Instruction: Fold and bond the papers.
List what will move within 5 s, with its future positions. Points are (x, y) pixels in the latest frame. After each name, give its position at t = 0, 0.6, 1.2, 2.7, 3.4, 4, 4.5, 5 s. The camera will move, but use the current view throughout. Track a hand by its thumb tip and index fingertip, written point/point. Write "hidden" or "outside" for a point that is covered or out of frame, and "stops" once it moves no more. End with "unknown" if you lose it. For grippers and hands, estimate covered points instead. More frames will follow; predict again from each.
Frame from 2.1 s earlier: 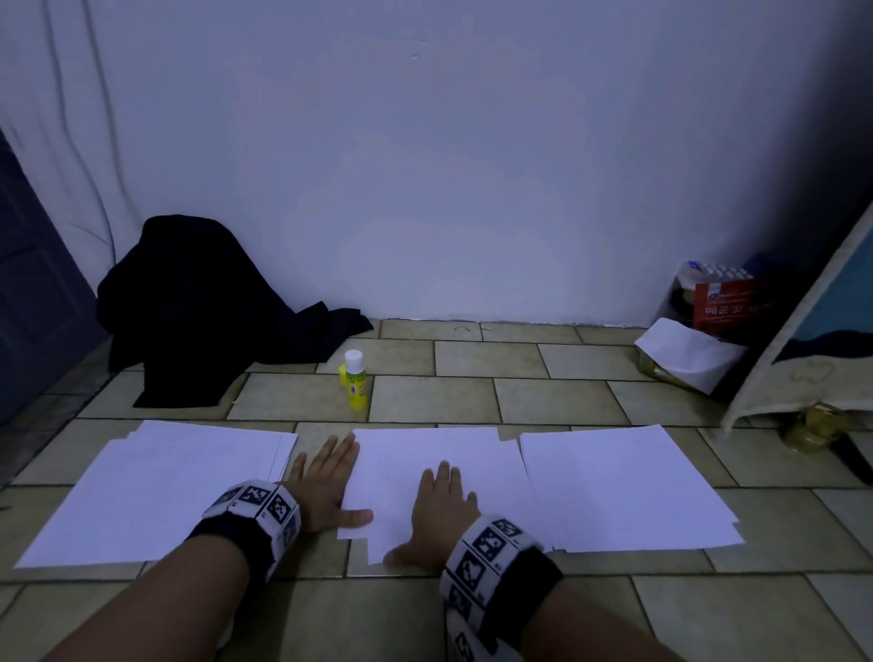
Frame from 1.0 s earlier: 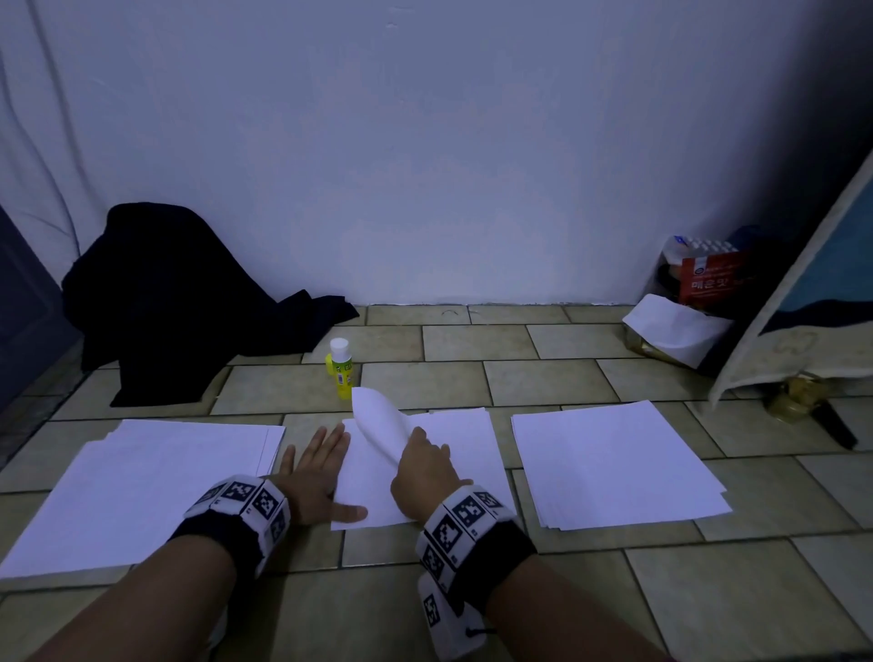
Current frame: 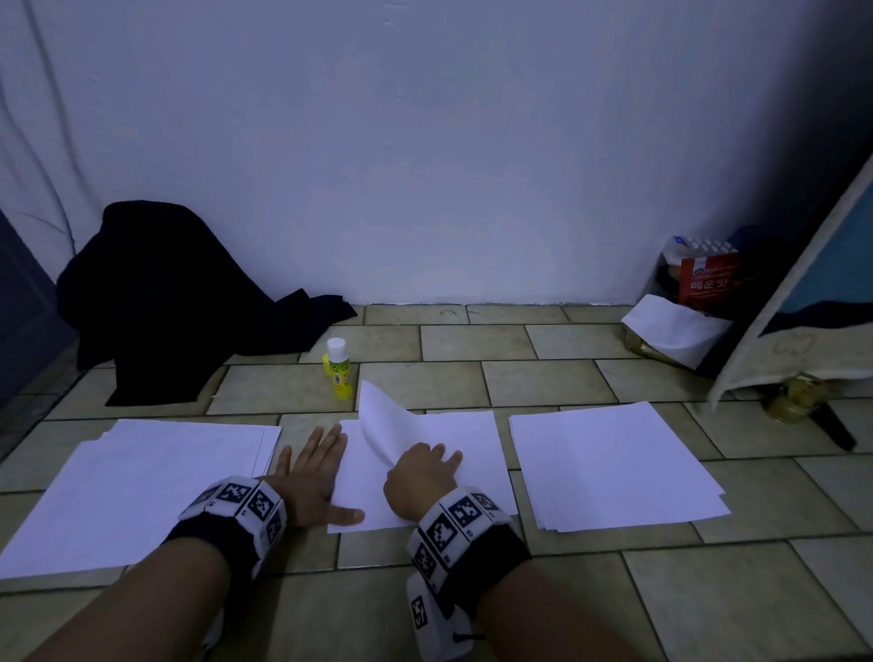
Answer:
white paper sheet: (426, 457) (423, 458) (424, 459) (418, 465) (418, 466) (420, 466) (413, 467) (410, 472)
left hand: (363, 519)/(341, 435) (361, 519)/(339, 435) (361, 517)/(340, 435) (355, 528)/(336, 432) (360, 513)/(330, 423) (358, 514)/(347, 428) (360, 516)/(345, 429) (378, 491)/(331, 451)
right hand: (394, 472)/(420, 457) (392, 472)/(415, 454) (375, 471)/(392, 441) (367, 492)/(388, 458) (375, 482)/(390, 457) (379, 501)/(392, 446) (409, 491)/(442, 411) (420, 495)/(466, 429)

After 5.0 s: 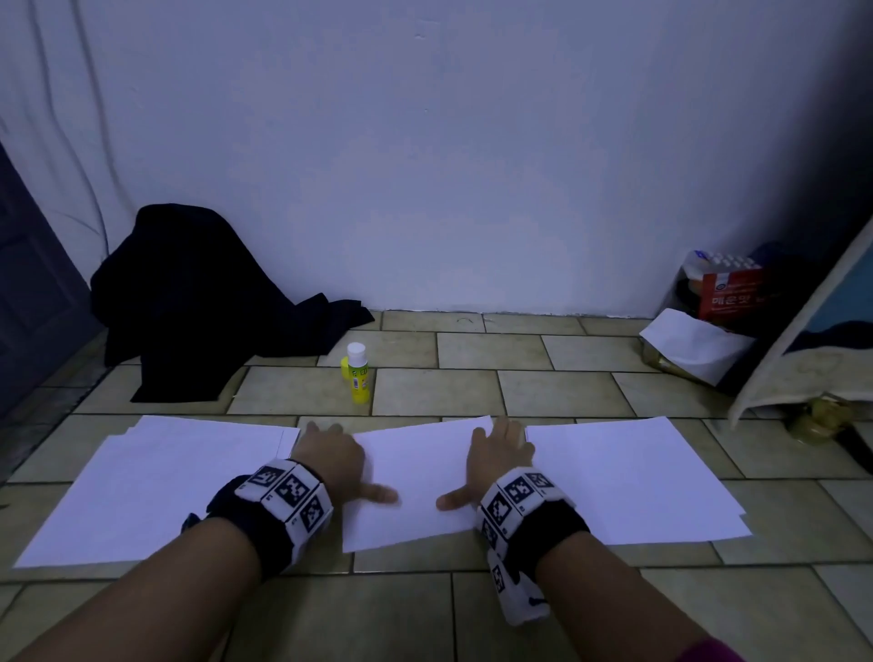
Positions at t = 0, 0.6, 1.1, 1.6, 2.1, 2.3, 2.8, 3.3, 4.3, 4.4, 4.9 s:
white paper sheet: (426, 479) (420, 516) (419, 513) (427, 512) (434, 514) (438, 510) (442, 481) (432, 482) (435, 505) (432, 509) (419, 505)
left hand: (394, 497)/(347, 455) (389, 493)/(386, 481) (382, 511)/(375, 429) (381, 511)/(374, 430) (386, 460)/(403, 438) (371, 480)/(386, 456) (376, 535)/(369, 434) (365, 557)/(368, 435) (410, 512)/(395, 495) (396, 492)/(391, 495) (398, 531)/(370, 425)
right hand: (435, 502)/(481, 438) (397, 477)/(404, 452) (395, 485)/(401, 439) (442, 483)/(461, 422) (451, 463)/(448, 453) (421, 475)/(424, 451) (372, 501)/(376, 438) (448, 490)/(470, 418) (421, 485)/(451, 446) (406, 492)/(432, 443) (409, 510)/(389, 425)

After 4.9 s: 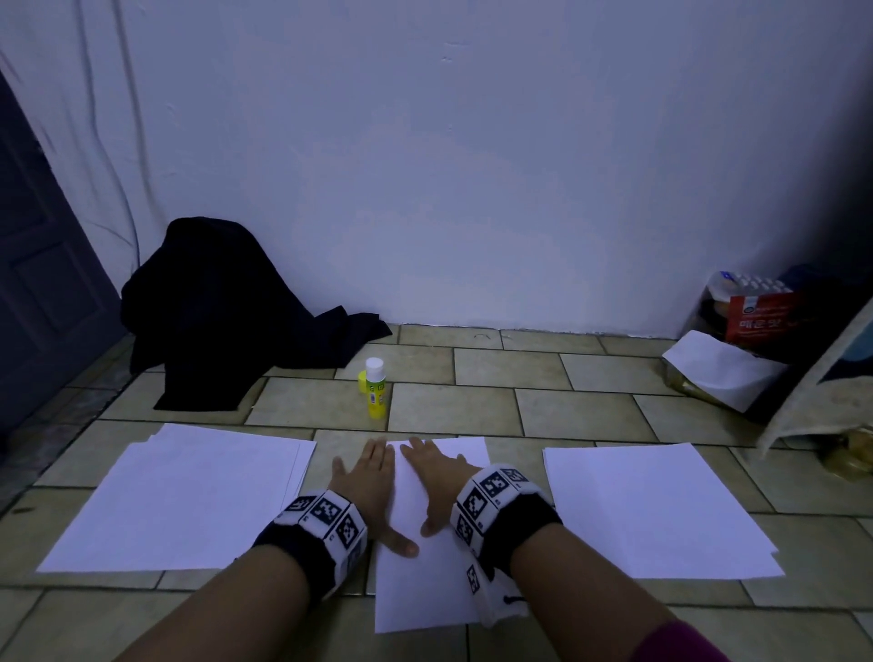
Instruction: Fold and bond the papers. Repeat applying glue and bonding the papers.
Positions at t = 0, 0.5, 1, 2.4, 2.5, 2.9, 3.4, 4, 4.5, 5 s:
white paper sheet: (434, 525) (444, 523) (447, 517) (447, 497) (448, 493) (446, 486) (496, 383) (482, 385) stops
left hand: (412, 552)/(385, 441) (410, 554)/(385, 437) (392, 495)/(393, 468) (374, 567)/(365, 441) (384, 579)/(367, 442) (383, 562)/(364, 439) unknown
right hand: (423, 530)/(405, 441) (460, 515)/(478, 442) (422, 509)/(441, 460) (481, 520)/(511, 413) (483, 485)/(517, 409) (499, 499)/(493, 465) (544, 400)/(539, 373) (523, 395)/(521, 379) (525, 407)/(525, 386) (528, 379)/(528, 367)

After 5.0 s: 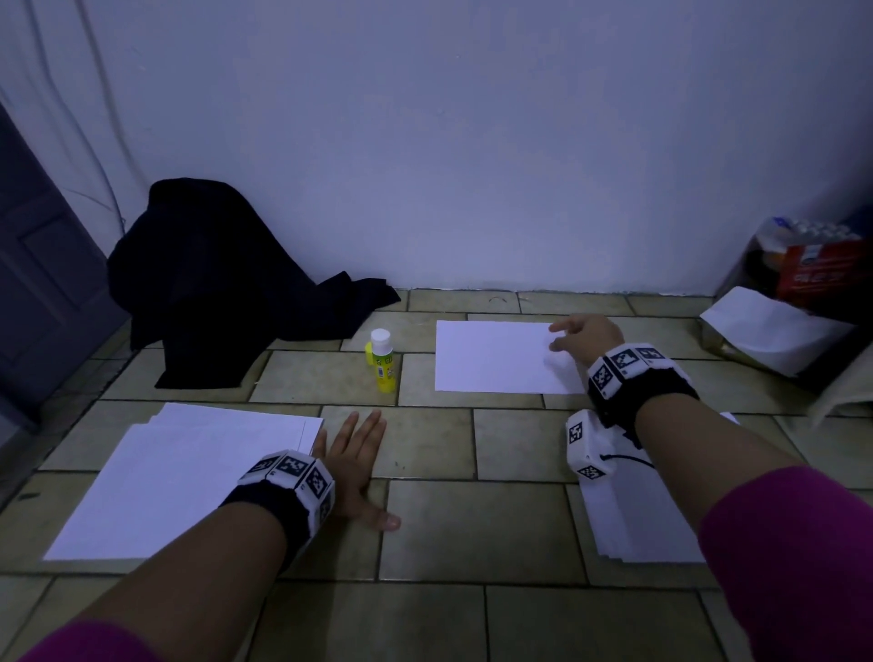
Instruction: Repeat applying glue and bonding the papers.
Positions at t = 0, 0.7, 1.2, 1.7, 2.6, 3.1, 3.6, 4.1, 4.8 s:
white paper sheet: (184, 476) (184, 476) (184, 476) (189, 478) (395, 496) (428, 486) (426, 485) (423, 480) (434, 480)
yellow glue stick: (383, 360) (383, 360) (383, 360) (383, 360) (383, 360) (383, 360) (383, 360) (430, 350) (489, 383)
right hand: (550, 347)/(549, 334) (565, 558)/(602, 440) (557, 564)/(606, 437) (561, 561)/(606, 439) (537, 573)/(600, 436) (540, 446)/(573, 400) (391, 373)/(407, 350) (419, 344)/(421, 352) (488, 389)/(487, 366)

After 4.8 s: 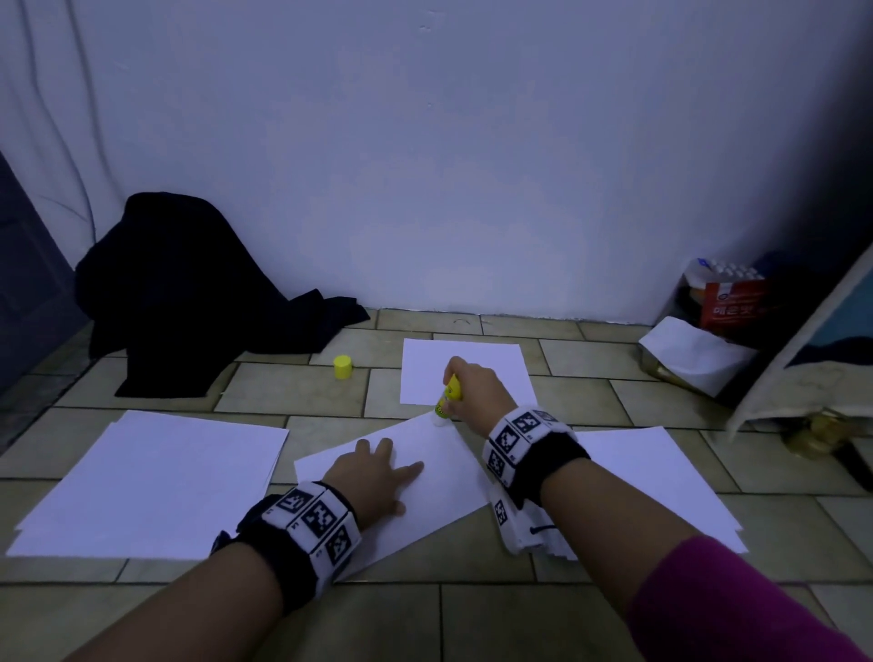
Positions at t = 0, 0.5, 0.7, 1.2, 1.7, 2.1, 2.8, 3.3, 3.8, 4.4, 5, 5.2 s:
white paper sheet: (396, 486) (396, 489) (395, 492) (399, 528) (401, 500) (403, 500) (404, 502) (403, 496) (400, 504) (414, 518) (419, 516) (423, 517)
yellow glue stick: (450, 396) (474, 443) (489, 460) (473, 406) (405, 396) (441, 432) (496, 418) (456, 412) (494, 469) (457, 410) (443, 436) (481, 469)
left hand: (402, 504)/(422, 458) (388, 487)/(424, 458) (388, 490)/(423, 458) (407, 528)/(410, 477) (396, 519)/(395, 459) (396, 512)/(400, 452) (408, 524)/(424, 464) (408, 508)/(423, 462) (383, 485)/(417, 464) (395, 517)/(405, 466) (398, 524)/(407, 457) (398, 524)/(409, 446)
right hand: (449, 401)/(449, 380) (479, 449)/(464, 434) (495, 473)/(480, 450) (469, 409)/(477, 395) (404, 403)/(401, 386) (443, 432)/(431, 418) (493, 423)/(490, 406) (456, 412)/(453, 395) (495, 477)/(488, 457) (458, 412)/(452, 397) (448, 442)/(434, 425) (489, 478)/(474, 462)

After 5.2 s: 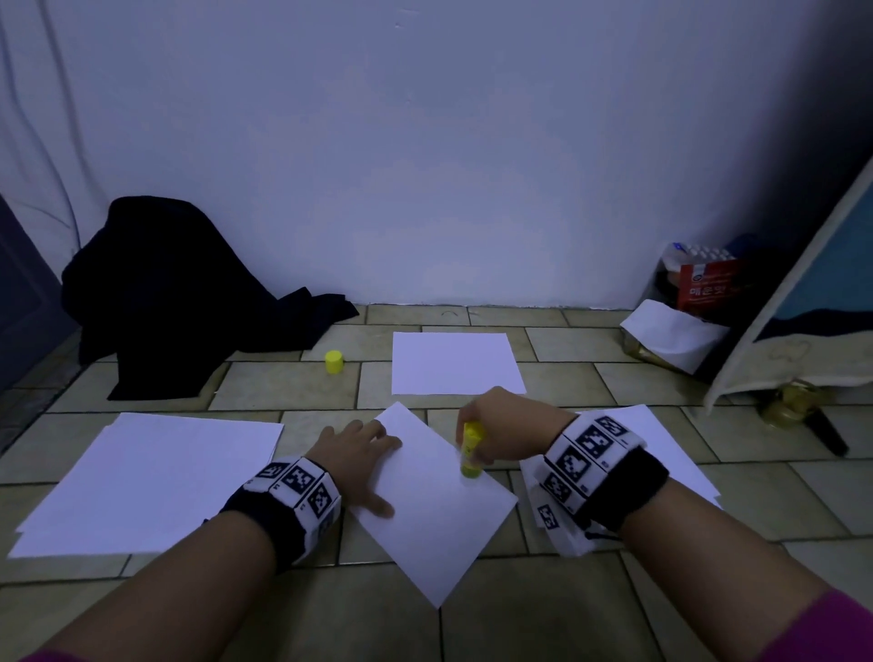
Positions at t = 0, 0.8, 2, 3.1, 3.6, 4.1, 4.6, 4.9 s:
white paper sheet: (417, 494) (413, 473) stops
white paper sheet: (622, 461) (622, 461) (622, 461) (601, 448) (450, 462) (438, 461) stops
yellow glue stick: (472, 449) (464, 363) (341, 370) stops
left hand: (394, 508)/(402, 434) (377, 493)/(377, 439) (377, 489)/(353, 423) (392, 525)/(370, 444) (385, 517)/(373, 441) stops
right hand: (479, 458)/(466, 445) (472, 357)/(466, 364) (366, 392)/(391, 357) (539, 414)/(548, 394) (404, 452)/(419, 439) (389, 455)/(408, 441) (382, 462)/(402, 448) (381, 459)/(404, 440)

